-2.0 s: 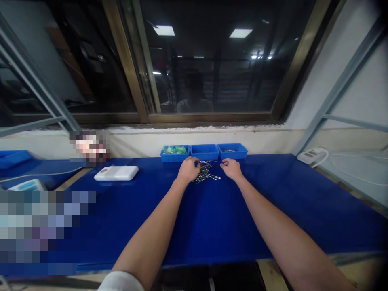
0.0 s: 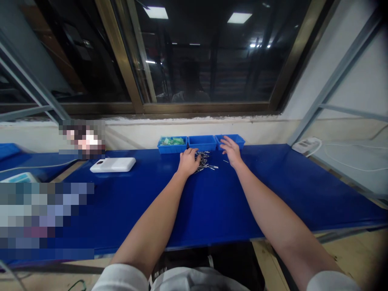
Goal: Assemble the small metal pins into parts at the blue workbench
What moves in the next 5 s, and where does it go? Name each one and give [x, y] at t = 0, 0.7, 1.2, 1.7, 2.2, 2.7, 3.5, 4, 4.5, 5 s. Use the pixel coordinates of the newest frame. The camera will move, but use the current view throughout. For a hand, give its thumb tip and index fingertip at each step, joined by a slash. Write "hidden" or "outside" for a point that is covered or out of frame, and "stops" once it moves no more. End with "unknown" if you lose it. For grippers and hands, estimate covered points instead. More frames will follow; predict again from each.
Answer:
small metal pin: [226, 162] [214, 158] [205, 154] hidden hidden hidden hidden hidden hidden hidden
left hand: [199, 155]/[198, 150] [201, 156]/[199, 153] [205, 158]/[206, 158] [199, 154]/[199, 151] [200, 157]/[200, 154] [201, 157]/[202, 155] [203, 154]/[204, 155] [198, 154]/[200, 152] [198, 156]/[200, 154] [204, 158]/[205, 156]
right hand: [221, 145]/[223, 137] [222, 159]/[225, 159] [205, 155]/[207, 156] [214, 141]/[209, 148] [212, 154]/[210, 154] [211, 158]/[212, 160] [210, 151]/[210, 155] [220, 149]/[222, 139] [213, 164]/[212, 166] [211, 155]/[207, 152]

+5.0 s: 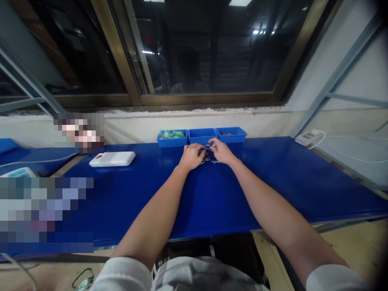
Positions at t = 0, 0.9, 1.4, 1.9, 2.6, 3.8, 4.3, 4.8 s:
small metal pin: hidden hidden hidden hidden hidden [205, 147] [225, 138] hidden
left hand: [204, 151]/[205, 149] [201, 148]/[202, 147] [196, 147]/[199, 146] [199, 150]/[200, 148] [200, 152]/[202, 150] [203, 151]/[204, 152] [199, 147]/[198, 143] [200, 149]/[198, 144]
right hand: [211, 148]/[207, 145] [211, 142]/[211, 145] [224, 138]/[226, 132] [211, 155]/[212, 156] [210, 162]/[213, 162] [207, 149]/[208, 150] [220, 140]/[220, 140] [221, 142]/[223, 133]

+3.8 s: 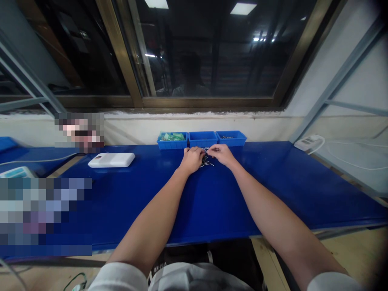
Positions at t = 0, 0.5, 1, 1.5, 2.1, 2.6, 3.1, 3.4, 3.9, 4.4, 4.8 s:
small metal pin: [206, 150] [225, 141] hidden hidden hidden hidden hidden hidden hidden hidden hidden
left hand: [204, 153]/[204, 155] [199, 150]/[198, 146] [200, 152]/[198, 147] [206, 158]/[203, 152] [204, 157]/[202, 153] [204, 156]/[202, 153] [206, 155]/[205, 154] [204, 153]/[205, 155] [195, 147]/[195, 148] [202, 156]/[199, 150] [204, 158]/[202, 153]
right hand: [207, 152]/[208, 153] [221, 143]/[220, 143] [221, 146]/[223, 137] [208, 154]/[207, 156] [208, 158]/[207, 157] [207, 158]/[207, 159] [210, 151]/[210, 154] [206, 152]/[207, 151] [211, 141]/[209, 143] [210, 153]/[208, 147] [206, 157]/[203, 155]

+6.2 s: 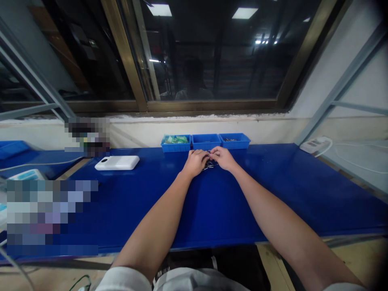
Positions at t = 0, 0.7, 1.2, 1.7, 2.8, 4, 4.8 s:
left hand: [208, 157]/[210, 156] [208, 156]/[209, 157] [196, 152]/[199, 150] [206, 160]/[206, 155] [207, 155]/[208, 155] [205, 157]/[202, 152] [207, 158]/[207, 154]
right hand: [209, 155]/[211, 154] [210, 152]/[211, 156] [213, 141]/[211, 144] [210, 158]/[209, 154] [210, 155]/[210, 154] [212, 156]/[212, 150] [212, 157]/[211, 159]

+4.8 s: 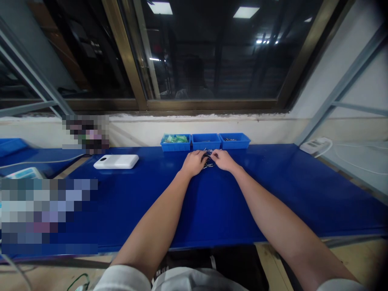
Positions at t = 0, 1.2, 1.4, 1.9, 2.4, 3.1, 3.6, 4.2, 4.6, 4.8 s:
left hand: [207, 158]/[207, 154] [205, 158]/[205, 156] [206, 159]/[206, 159] [206, 159]/[206, 157] [205, 155]/[206, 156] [207, 157]/[204, 152] [213, 165]/[208, 155] [208, 157]/[207, 152] [206, 154]/[206, 154] [206, 154]/[204, 147]
right hand: [211, 156]/[211, 159] [212, 156]/[213, 150] [208, 160]/[208, 157] [213, 155]/[212, 158] [210, 153]/[209, 153] [220, 147]/[224, 137] [209, 159]/[209, 156] [213, 151]/[212, 155] [211, 152]/[211, 153] [218, 146]/[217, 147]

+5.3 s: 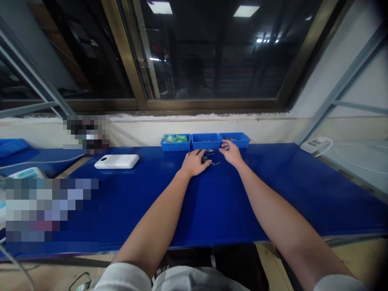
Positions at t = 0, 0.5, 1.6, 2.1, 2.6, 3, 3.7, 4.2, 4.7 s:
left hand: [210, 161]/[205, 149] [213, 165]/[206, 153] [203, 154]/[201, 149] [204, 155]/[202, 150] [212, 163]/[205, 152] [211, 162]/[206, 154] [210, 162]/[207, 158] [208, 159]/[206, 154] [204, 155]/[205, 156]
right hand: [219, 149]/[221, 140] [213, 157]/[212, 158] [224, 145]/[223, 143] [225, 147]/[228, 135] unknown

